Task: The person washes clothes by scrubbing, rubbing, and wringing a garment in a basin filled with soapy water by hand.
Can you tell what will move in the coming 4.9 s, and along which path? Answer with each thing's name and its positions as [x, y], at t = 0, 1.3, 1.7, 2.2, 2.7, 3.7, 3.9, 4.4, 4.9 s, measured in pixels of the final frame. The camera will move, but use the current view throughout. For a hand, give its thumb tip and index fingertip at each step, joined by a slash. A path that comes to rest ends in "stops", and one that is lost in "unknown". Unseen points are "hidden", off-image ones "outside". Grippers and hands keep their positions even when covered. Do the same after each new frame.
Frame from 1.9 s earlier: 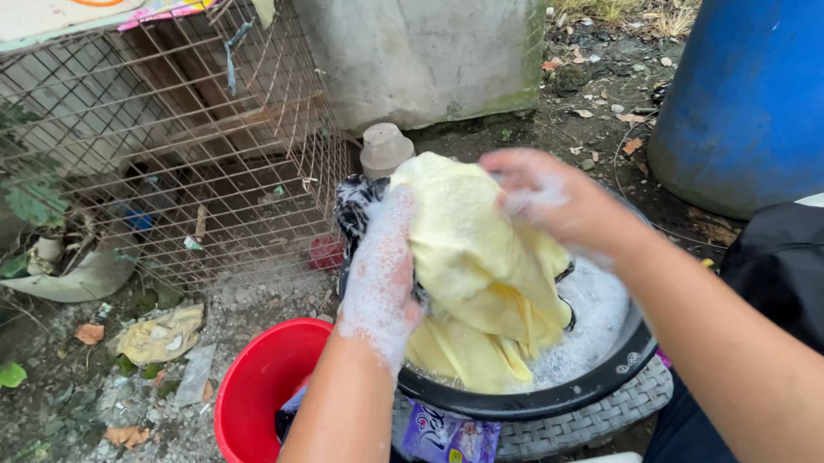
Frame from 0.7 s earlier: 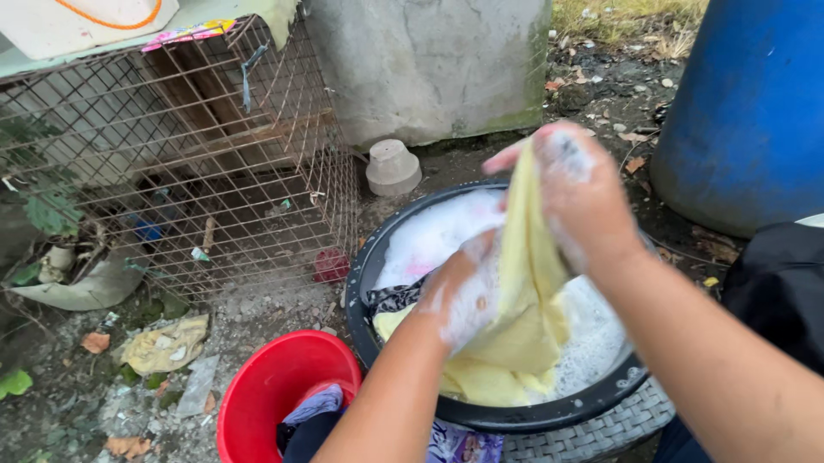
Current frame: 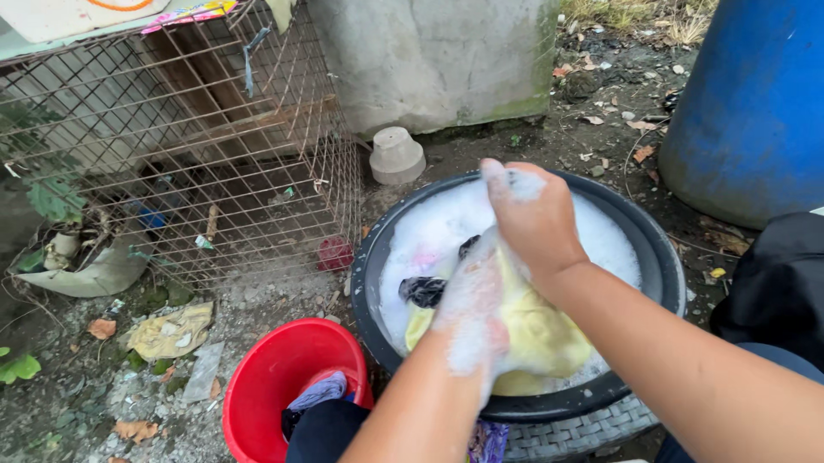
pale yellow garment with black trim: [530, 328] [477, 281] [506, 317] [507, 286] [481, 298] [505, 289] [490, 302] [500, 330] [522, 304]
left hand: [480, 225]/[523, 228] [394, 186]/[412, 182] [439, 226]/[477, 225] [442, 210]/[478, 226] [435, 149]/[452, 167] [439, 163]/[459, 190] [450, 143]/[447, 174] [479, 179]/[498, 195] [495, 205]/[518, 227]
right hand: [461, 204]/[467, 204] [525, 229]/[517, 229] [476, 227]/[467, 217] [535, 163]/[553, 204] [491, 235]/[477, 239] [520, 193]/[519, 214] [479, 198]/[472, 205] [487, 223]/[494, 185] [416, 283]/[428, 275]

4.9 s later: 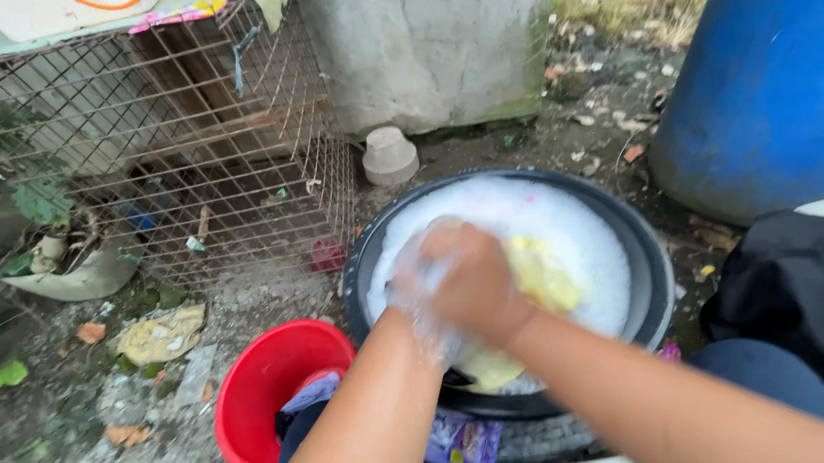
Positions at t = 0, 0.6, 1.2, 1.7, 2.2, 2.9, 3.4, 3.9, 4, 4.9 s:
pale yellow garment with black trim: [521, 296] [515, 235] [462, 265] [472, 322] [492, 279] [495, 209] [444, 239] [476, 257] [464, 272] [500, 282]
left hand: [495, 197]/[518, 219] [441, 211]/[447, 228] [398, 160]/[430, 167] [455, 195]/[488, 197] [425, 146]/[468, 164] [314, 129]/[367, 118] [315, 137]/[362, 123] [376, 219]/[406, 214] [439, 233]/[462, 230] [423, 251]/[466, 239]
right hand: [416, 275]/[428, 266] [517, 84]/[517, 109] [486, 242]/[482, 246] [442, 234]/[443, 240] [495, 172]/[490, 177] [582, 116]/[560, 94] [497, 242]/[487, 191] [534, 183]/[499, 190] [451, 246]/[437, 223] [533, 254]/[525, 265]

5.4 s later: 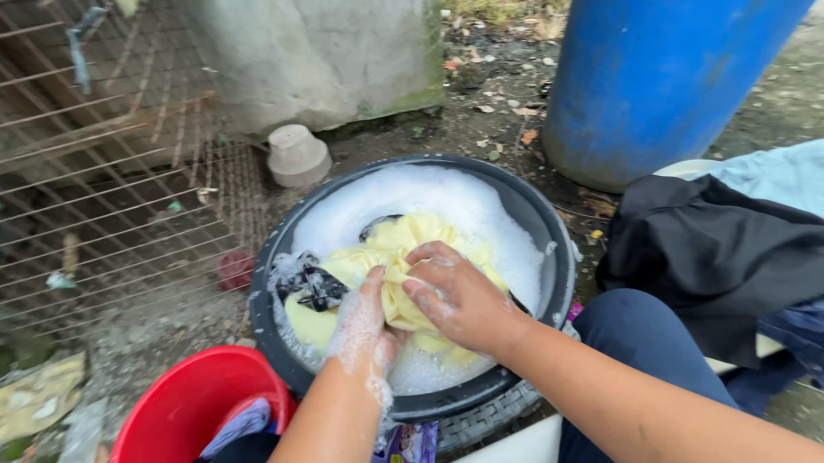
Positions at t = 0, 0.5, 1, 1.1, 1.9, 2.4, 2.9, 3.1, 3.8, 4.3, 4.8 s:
pale yellow garment with black trim: [402, 273] [451, 269] [429, 267] [414, 268] [422, 284] [423, 286] [417, 271] stops
left hand: [380, 268]/[398, 262] [450, 256]/[468, 256] [415, 251]/[434, 255] [407, 253]/[428, 254] [407, 270]/[425, 274] [406, 273]/[426, 273] [481, 262]/[468, 230] [503, 289]/[500, 236] [474, 288]/[469, 292] [545, 306]/[551, 218] [528, 358]/[540, 281]
right hand: [413, 290]/[409, 284] [477, 287]/[475, 263] [475, 330]/[456, 284] [468, 341]/[442, 294] [466, 359]/[438, 320] [459, 354]/[436, 290] [420, 404]/[374, 354] [410, 358]/[365, 318] [452, 296]/[425, 265] [443, 275]/[442, 269] [424, 330]/[415, 329]

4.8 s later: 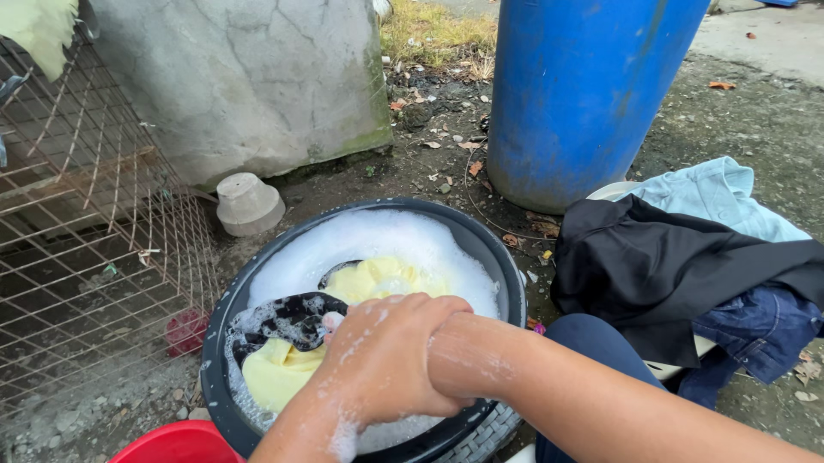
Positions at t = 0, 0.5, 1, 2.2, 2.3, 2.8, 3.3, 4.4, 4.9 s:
pale yellow garment with black trim: [354, 302] [354, 302] [354, 302] [354, 302] [354, 302] [354, 302] [365, 327] [396, 347] [388, 314]
left hand: [465, 402]/[472, 321] [406, 331]/[400, 330] [397, 330]/[366, 278] [383, 331]/[364, 292] [379, 331]/[363, 292] [375, 327]/[350, 290] [377, 331]/[350, 307] [343, 287]/[373, 273] [304, 272]/[354, 277]
right hand: [368, 379]/[359, 379] [424, 365]/[414, 366] [405, 345]/[397, 271] [395, 372]/[387, 334] [392, 374]/[385, 334] [386, 373]/[376, 327] [391, 345]/[393, 333] [335, 279]/[338, 260] [383, 254]/[388, 245]

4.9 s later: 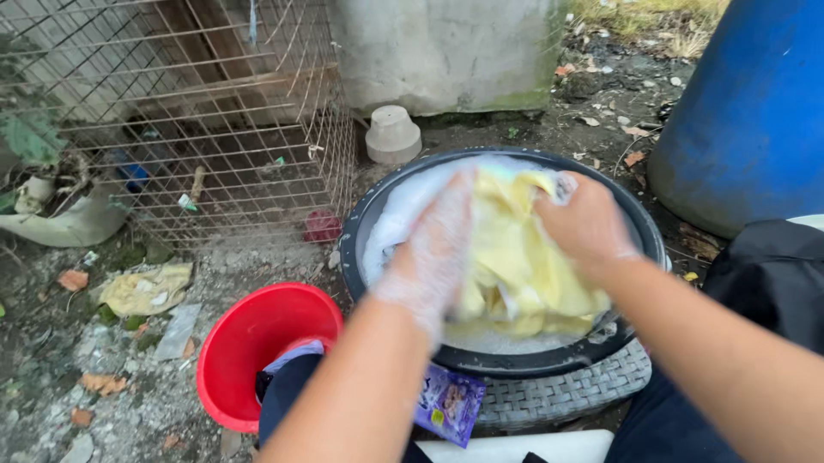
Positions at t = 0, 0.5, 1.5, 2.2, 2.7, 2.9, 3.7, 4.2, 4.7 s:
pale yellow garment with black trim: [515, 257] [526, 214] [506, 278] [510, 259] [474, 258] [525, 291] [500, 295] [474, 272] [498, 259]
left hand: [462, 186]/[503, 206] [503, 144]/[445, 102] [501, 178]/[520, 179] [521, 126]/[505, 144] [459, 171]/[509, 163] [506, 196]/[534, 203] [467, 144]/[465, 211] [446, 198]/[442, 202] [437, 207]/[467, 199]
right hand: [530, 197]/[535, 193] [571, 113]/[554, 92] [484, 159]/[484, 168] [527, 143]/[516, 149] [446, 163]/[451, 197] [513, 136]/[520, 177] [516, 211]/[496, 213] [478, 312]/[467, 301] [547, 159]/[540, 171]

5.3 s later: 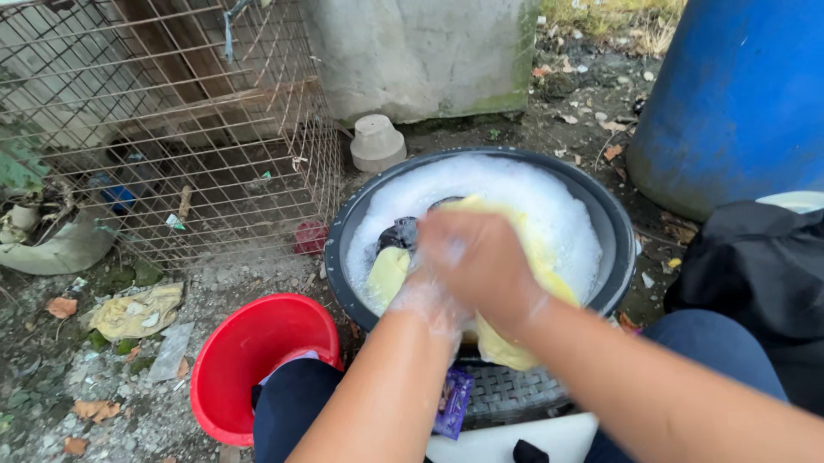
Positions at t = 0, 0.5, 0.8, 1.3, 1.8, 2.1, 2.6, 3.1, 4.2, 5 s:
pale yellow garment with black trim: [502, 277] [506, 271] [513, 232] [505, 292] [513, 285] [454, 247] [509, 296] [501, 258] [478, 259] [503, 281]
left hand: [435, 215]/[469, 210] [489, 170]/[459, 173] [453, 182]/[480, 191] [491, 204]/[519, 211] [497, 217]/[510, 224] [355, 179]/[377, 162] [480, 221]/[503, 208] [452, 201]/[463, 181] [392, 213]/[448, 209] [473, 211]/[479, 233]
right hand: [431, 246]/[430, 237] [481, 181]/[473, 191] [575, 105]/[563, 113] [480, 173]/[479, 195] [466, 148]/[441, 156] [516, 217]/[514, 215] [461, 170]/[473, 202] [543, 177]/[546, 193] [508, 179]/[466, 180] [507, 199]/[523, 203]

